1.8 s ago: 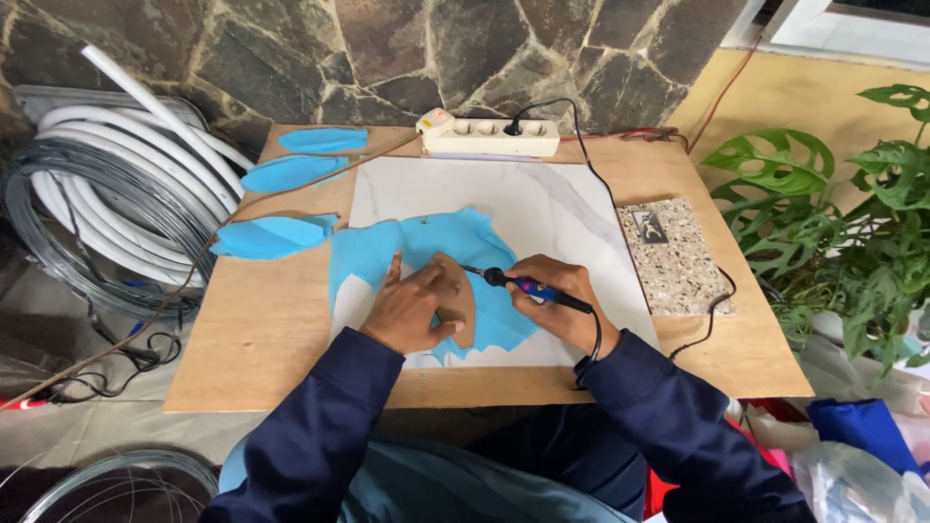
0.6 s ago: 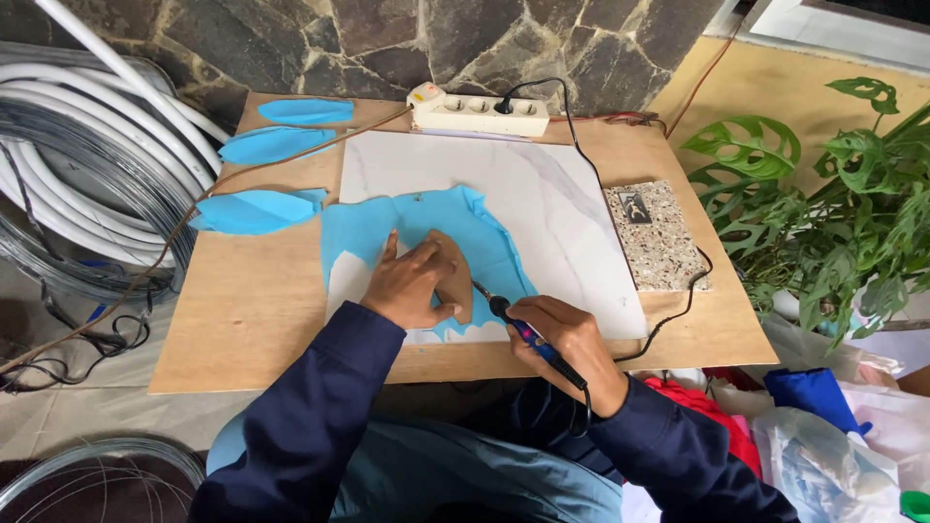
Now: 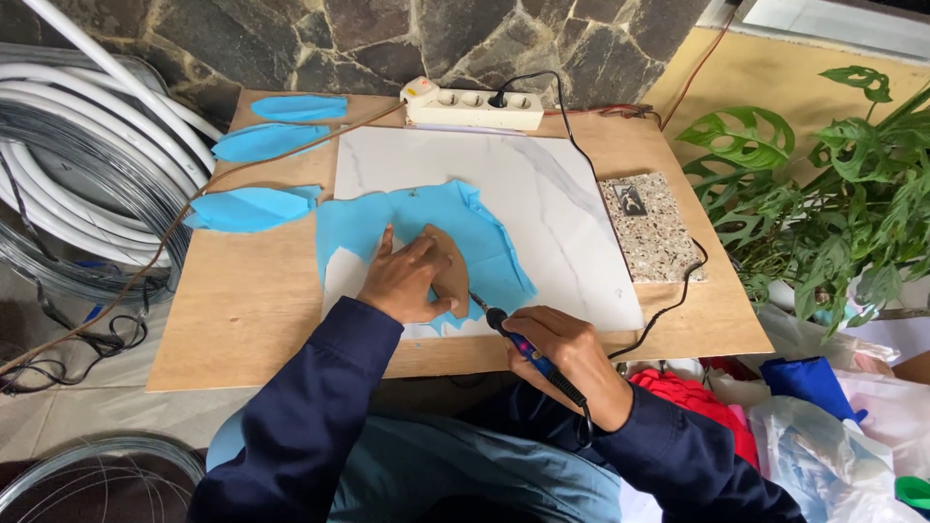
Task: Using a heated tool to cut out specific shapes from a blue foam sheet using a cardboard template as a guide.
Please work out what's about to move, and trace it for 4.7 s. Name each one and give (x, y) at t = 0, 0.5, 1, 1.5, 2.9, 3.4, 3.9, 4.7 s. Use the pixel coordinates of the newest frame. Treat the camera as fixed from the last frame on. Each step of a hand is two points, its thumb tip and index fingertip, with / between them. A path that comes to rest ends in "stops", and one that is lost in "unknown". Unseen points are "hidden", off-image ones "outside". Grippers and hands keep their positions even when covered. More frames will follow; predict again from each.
blue and black soldering iron: (520, 343) (519, 363) (532, 361) (513, 230) (524, 274) (525, 309) (522, 331) (521, 365)
right hand: (511, 344)/(504, 331) (512, 359)/(502, 350) (527, 357)/(513, 339) (496, 229)/(494, 216) (511, 262)/(508, 263) (509, 302)/(507, 301) (507, 323)/(504, 320) (505, 354)/(501, 347)

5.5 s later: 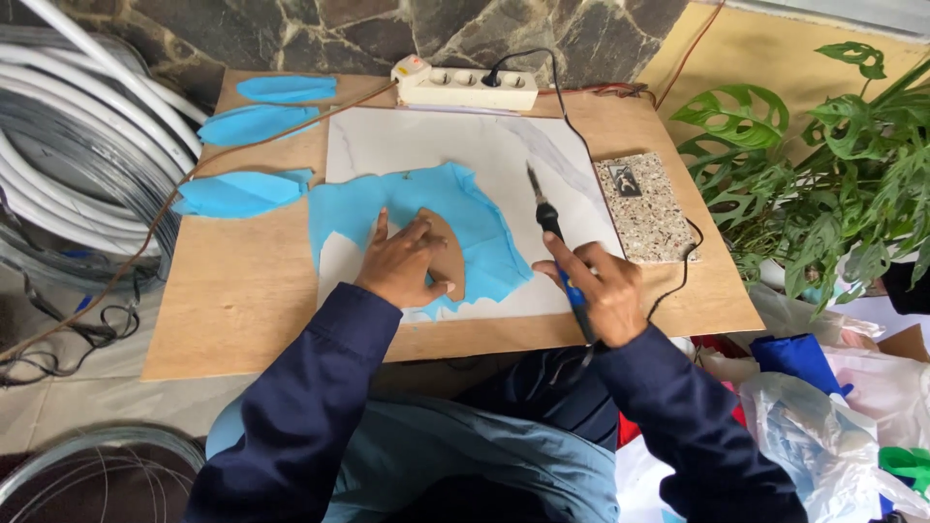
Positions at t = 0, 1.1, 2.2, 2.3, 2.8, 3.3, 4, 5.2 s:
blue and black soldering iron: (559, 256) (499, 228) (446, 187) (448, 184) (526, 193) (498, 175) (446, 145) (429, 194)
left hand: (445, 283)/(444, 247) (448, 286)/(446, 247) (445, 284)/(444, 246) (445, 284)/(443, 245) (442, 272)/(435, 246) (440, 268)/(433, 247) (435, 265)/(428, 236) (432, 265)/(404, 218)
right hand: (545, 266)/(547, 243) (489, 251)/(477, 255) (442, 205)/(432, 209) (446, 204)/(432, 207) (503, 200)/(492, 160) (472, 181)/(477, 163) (419, 137)/(428, 137) (407, 183)/(421, 192)

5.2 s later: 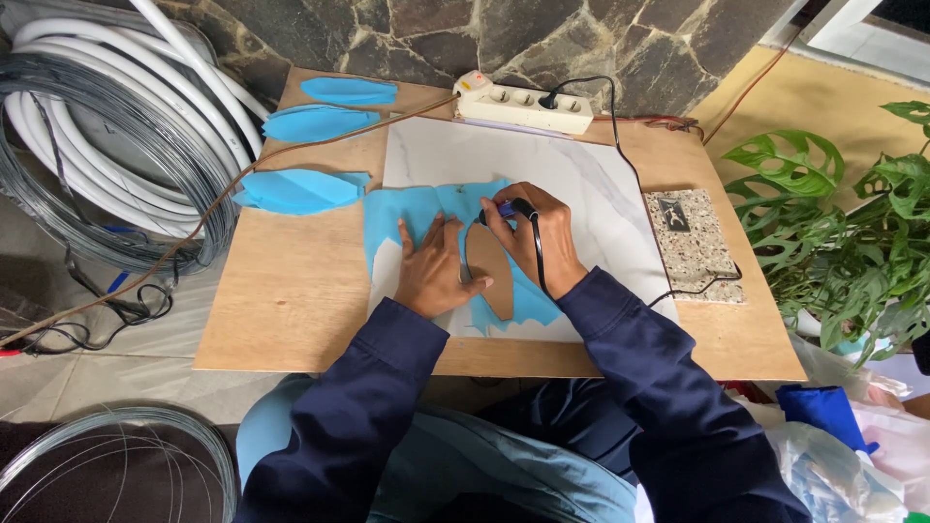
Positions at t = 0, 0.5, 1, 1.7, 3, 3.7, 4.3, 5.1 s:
blue and black soldering iron: (506, 211) (501, 219) (499, 233) (502, 252) (511, 229) (499, 236) (501, 249) (573, 247)
right hand: (485, 198)/(498, 208) (482, 206)/(494, 218) (478, 220)/(490, 231) (486, 237)/(495, 248) (491, 213)/(502, 224) (480, 220)/(492, 233) (486, 234)/(496, 249) (543, 236)/(554, 229)

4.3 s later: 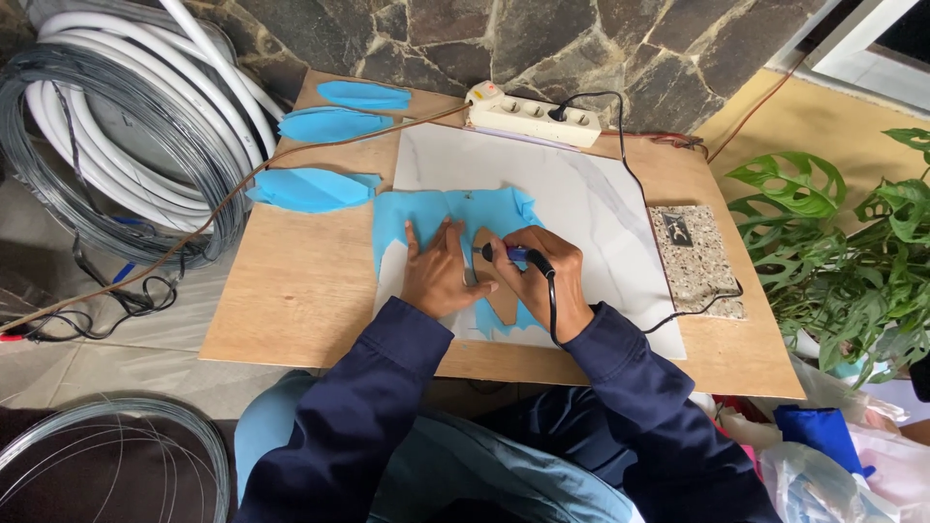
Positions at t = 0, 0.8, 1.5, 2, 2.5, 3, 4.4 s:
blue and black soldering iron: (510, 253) (582, 252) (639, 280) (681, 311) (557, 331) (526, 324) (530, 338)
left hand: (492, 283)/(462, 229) (490, 283)/(466, 230) (493, 285)/(486, 236) (498, 289)/(489, 256) (495, 314)/(485, 262) (491, 319)/(484, 237) (490, 318)/(483, 241)
right hand: (496, 237)/(505, 252) (553, 240)/(564, 234) (610, 276)/(624, 261) (662, 311)/(668, 299) (539, 325)/(548, 311) (508, 318)/(516, 303) (513, 331)/(519, 322)

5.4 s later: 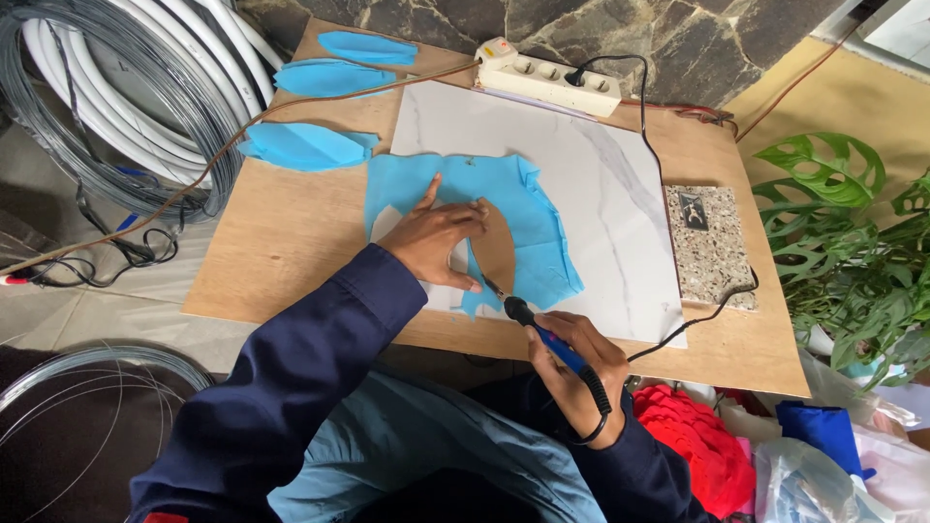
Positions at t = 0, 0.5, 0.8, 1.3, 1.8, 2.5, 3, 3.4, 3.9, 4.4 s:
blue and black soldering iron: (545, 336) (559, 350) (568, 354) (577, 363) (634, 353) (610, 317) (602, 315) (606, 313) (611, 314) (622, 323)
left hand: (476, 295)/(481, 238) (476, 295)/(483, 237) (475, 293)/(482, 238) (475, 293)/(483, 239) (474, 291)/(493, 241) (502, 282)/(497, 246) stops
right hand: (528, 333)/(537, 321) (543, 346)/(550, 335) (554, 350)/(561, 341) (562, 357)/(570, 349) (619, 346)/(628, 337) (600, 317)/(610, 309) (594, 315)/(602, 306) (598, 312)/(606, 306) (602, 311)/(611, 306) (608, 319)/(617, 313)

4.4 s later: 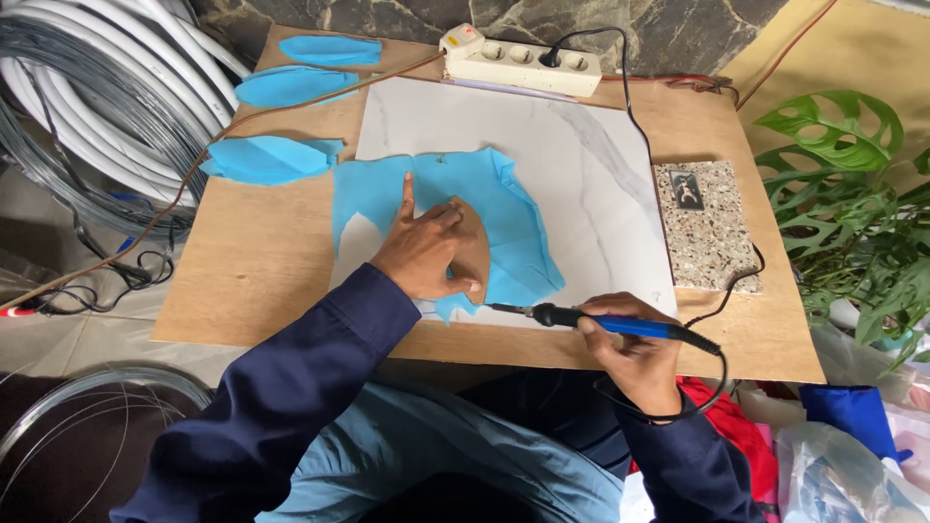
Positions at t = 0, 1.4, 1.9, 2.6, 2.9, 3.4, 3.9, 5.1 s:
blue and black soldering iron: (596, 321) (586, 306) (553, 288) (547, 337) (694, 310) (712, 227) (699, 223) (699, 223)
right hand: (580, 319)/(590, 311) (565, 295)/(575, 294) (536, 278)/(542, 276) (528, 327)/(531, 319) (678, 300)/(679, 286) (715, 231)/(705, 218) (742, 239)/(736, 212) (497, 314)/(492, 302)

